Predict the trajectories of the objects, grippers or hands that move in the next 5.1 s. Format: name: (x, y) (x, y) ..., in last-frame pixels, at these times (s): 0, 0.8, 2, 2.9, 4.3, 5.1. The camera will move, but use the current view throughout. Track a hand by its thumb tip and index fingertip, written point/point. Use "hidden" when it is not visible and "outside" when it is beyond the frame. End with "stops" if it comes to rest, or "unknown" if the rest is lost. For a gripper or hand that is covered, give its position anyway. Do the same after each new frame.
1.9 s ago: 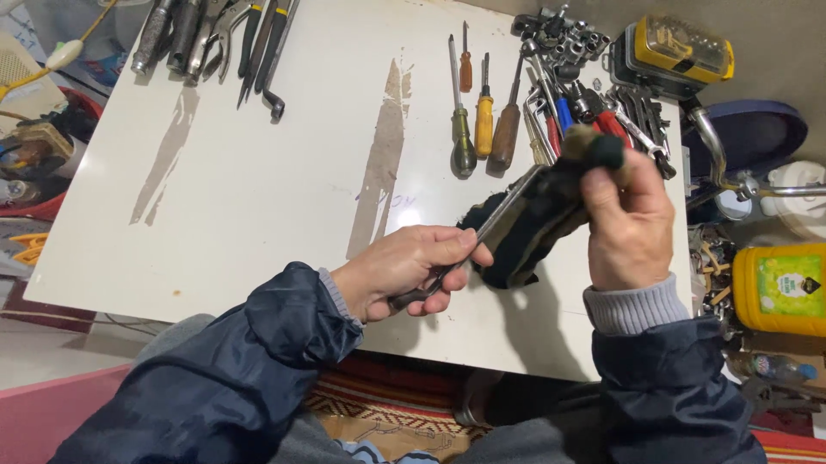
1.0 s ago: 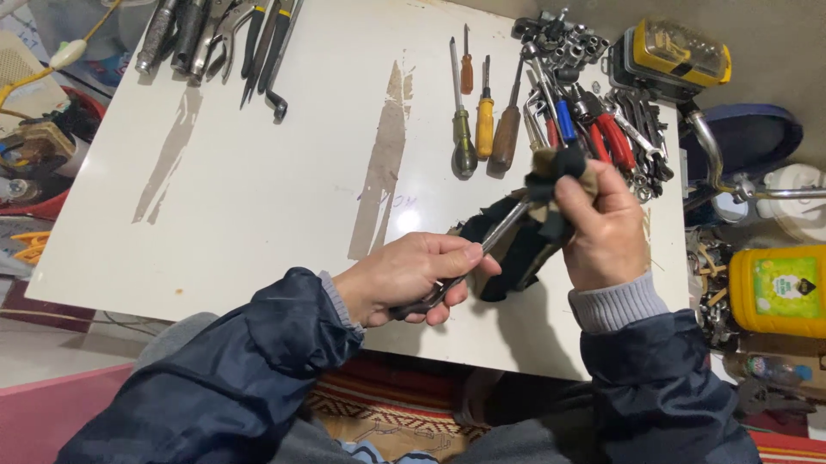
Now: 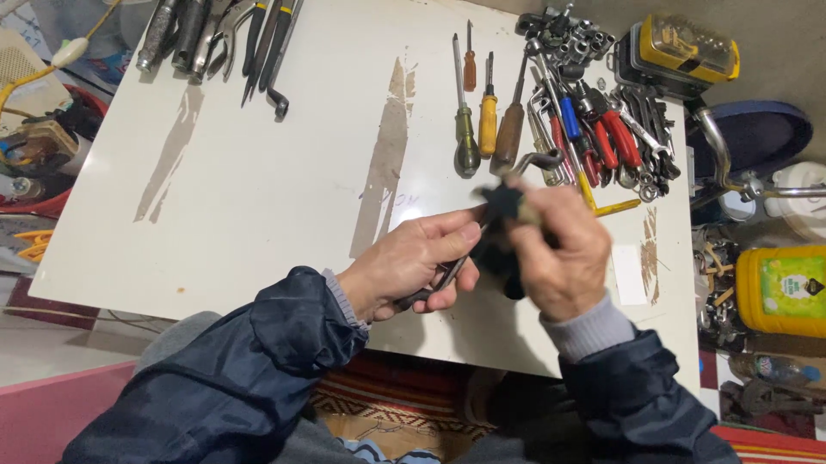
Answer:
metal offset ring wrench: (475, 237) (480, 233) (464, 246) (460, 229) (489, 251) (483, 243)
camouflage rag: (503, 235) (510, 234) (512, 235) (488, 246) (528, 224) (521, 226)
left hand: (475, 225)/(495, 215) (472, 241)/(489, 218) (472, 260)/(478, 243) (469, 242)/(479, 238) (486, 249)/(507, 275) (480, 238)/(505, 266)
right hand: (513, 215)/(512, 203) (528, 190)/(522, 168) (539, 193)/(536, 172) (498, 226)/(486, 206) (560, 179)/(567, 161) (536, 195)/(551, 164)

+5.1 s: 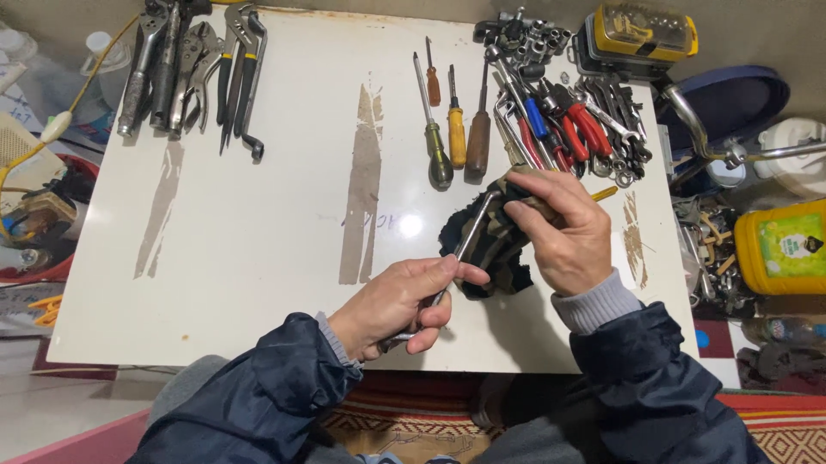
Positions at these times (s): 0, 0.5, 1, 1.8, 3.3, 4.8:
metal offset ring wrench: (457, 259) (458, 257) (463, 263) (461, 261) (445, 246) (416, 253)
camouflage rag: (493, 237) (502, 222) (500, 239) (502, 241) (494, 242) (485, 250)
left hand: (452, 256)/(482, 278) (454, 253)/(484, 276) (459, 261)/(486, 283) (458, 258)/(483, 278) (456, 240)/(469, 248) (449, 238)/(451, 224)
right hand: (503, 206)/(512, 175) (533, 187)/(529, 158) (528, 185)/(514, 177) (527, 182)/(518, 187) (508, 189)/(509, 172) (498, 206)/(509, 184)

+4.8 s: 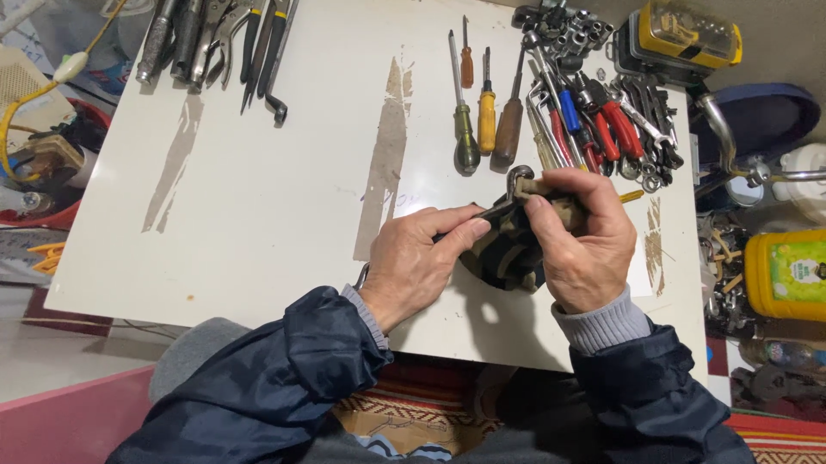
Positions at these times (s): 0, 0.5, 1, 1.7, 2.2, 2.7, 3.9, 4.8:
left hand: (479, 222)/(482, 208) (478, 220)/(479, 213) (480, 224)/(475, 221) (484, 226)/(481, 224) (475, 203)/(479, 210) (477, 200)/(485, 233) (468, 191)/(489, 228) (475, 201)/(483, 196)
right hand: (533, 194)/(547, 172) (519, 202)/(529, 187) (525, 213)/(530, 201) (526, 208)/(528, 197) (556, 176)/(563, 160) (530, 202)/(527, 181) (533, 206)/(550, 183) (541, 217)/(544, 199)

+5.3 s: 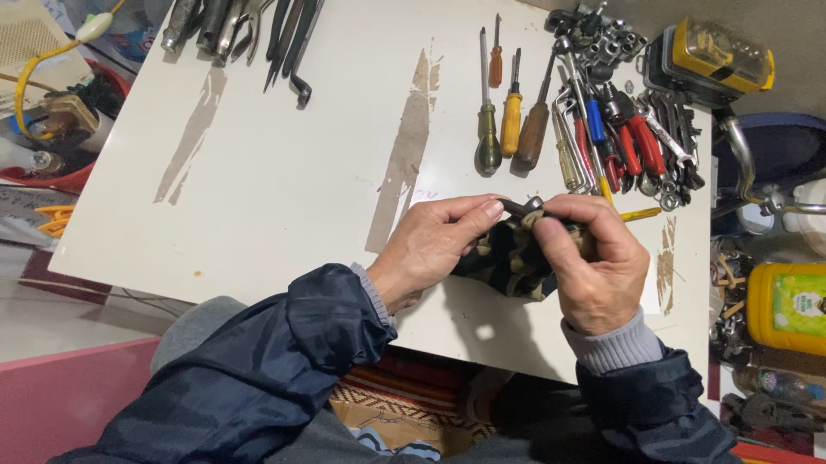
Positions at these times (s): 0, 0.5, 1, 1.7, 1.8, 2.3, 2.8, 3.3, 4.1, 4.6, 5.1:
metal offset ring wrench: (458, 232) (462, 227) (464, 231) (465, 228) (464, 229) (465, 232) (466, 236) (466, 238) (483, 237) (476, 249) (482, 254)
camouflage rag: (514, 255) (514, 255) (509, 258) (514, 258) (510, 259) (512, 236) (502, 262) (510, 256) (532, 246) (517, 254) (526, 250)
left hand: (501, 201)/(506, 195) (500, 200)/(503, 188) (502, 206)/(504, 197) (505, 202)/(507, 191) (503, 201)/(504, 191) (498, 214)/(507, 200) (506, 216)/(509, 208) (504, 218)/(507, 214) (490, 241)/(496, 237) (488, 249)/(498, 258) (490, 248)/(493, 271)
right hand: (538, 219)/(550, 207) (547, 216)/(562, 206) (538, 226)/(550, 207) (535, 224)/(542, 198) (536, 222)/(543, 202) (532, 232)/(525, 199) (535, 219)/(540, 197) (548, 214)/(545, 194) (573, 194)/(580, 178) (532, 216)/(531, 202) (551, 202)/(554, 184)

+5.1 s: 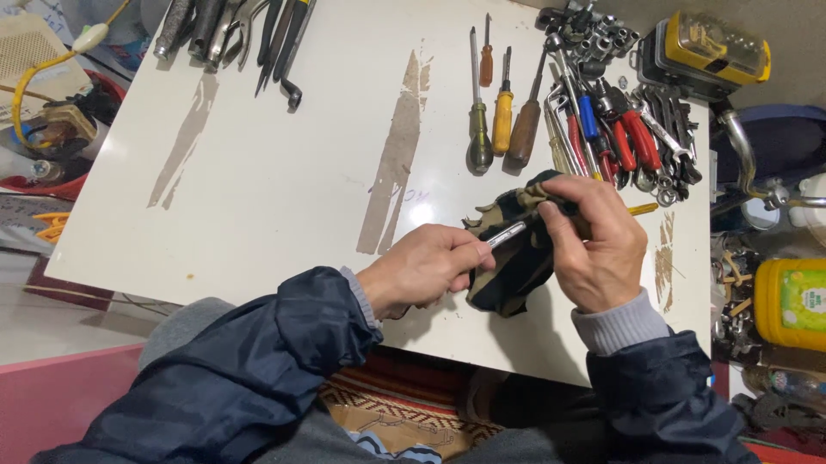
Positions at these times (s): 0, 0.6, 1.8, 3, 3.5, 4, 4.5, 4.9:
metal offset ring wrench: (475, 253) (479, 262) (482, 257) (482, 258) (482, 248) (460, 234) (469, 240) (465, 231)
camouflage rag: (519, 247) (514, 253) (523, 256) (529, 260) (546, 236) (520, 203) (516, 219) (569, 203)
left hand: (483, 246)/(487, 270) (489, 262)/(494, 279) (491, 259)/(498, 270) (491, 261)/(491, 279) (483, 250)/(484, 265) (476, 233)/(476, 245) (483, 241)/(481, 257) (473, 236)/(471, 257)
right hand: (543, 199)/(545, 181) (533, 205)/(541, 197) (536, 220)/(538, 197) (543, 198)/(549, 188) (579, 174)/(584, 171) (542, 217)/(553, 180) (535, 200)/(539, 195) (653, 165)/(667, 156)

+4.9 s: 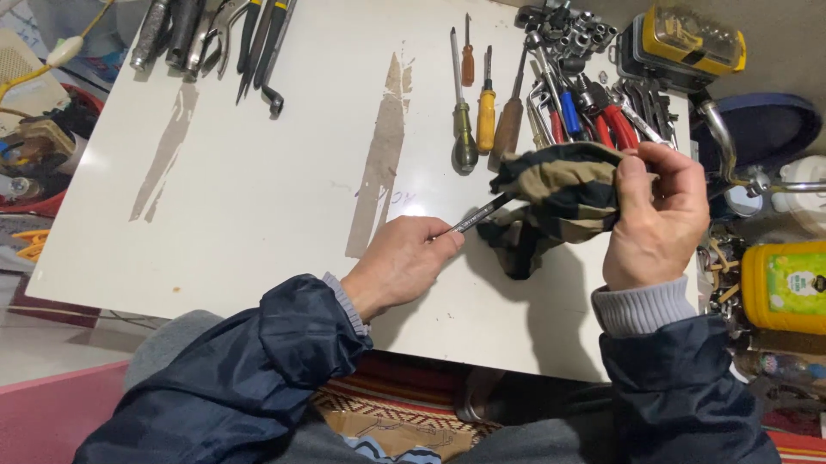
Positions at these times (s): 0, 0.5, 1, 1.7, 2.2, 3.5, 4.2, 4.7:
metal offset ring wrench: (450, 232) (452, 246) (447, 253) (442, 244) (435, 209) (450, 226) (470, 242) (452, 252)
camouflage rag: (552, 200) (497, 219) (513, 253) (510, 254) (559, 195) (532, 195) (541, 241) (537, 249)
left hand: (459, 236)/(458, 258) (466, 252)/(466, 262) (458, 259)/(445, 271) (451, 251)/(451, 242) (439, 208)/(440, 223) (462, 231)/(465, 227) (471, 242)/(479, 243) (474, 258)/(473, 250)
right hand: (632, 159)/(645, 149) (500, 204)/(514, 178) (518, 204)/(516, 196) (527, 209)/(523, 196) (646, 150)/(630, 162) (518, 189)/(563, 145) (545, 185)/(552, 179) (527, 225)/(527, 193)

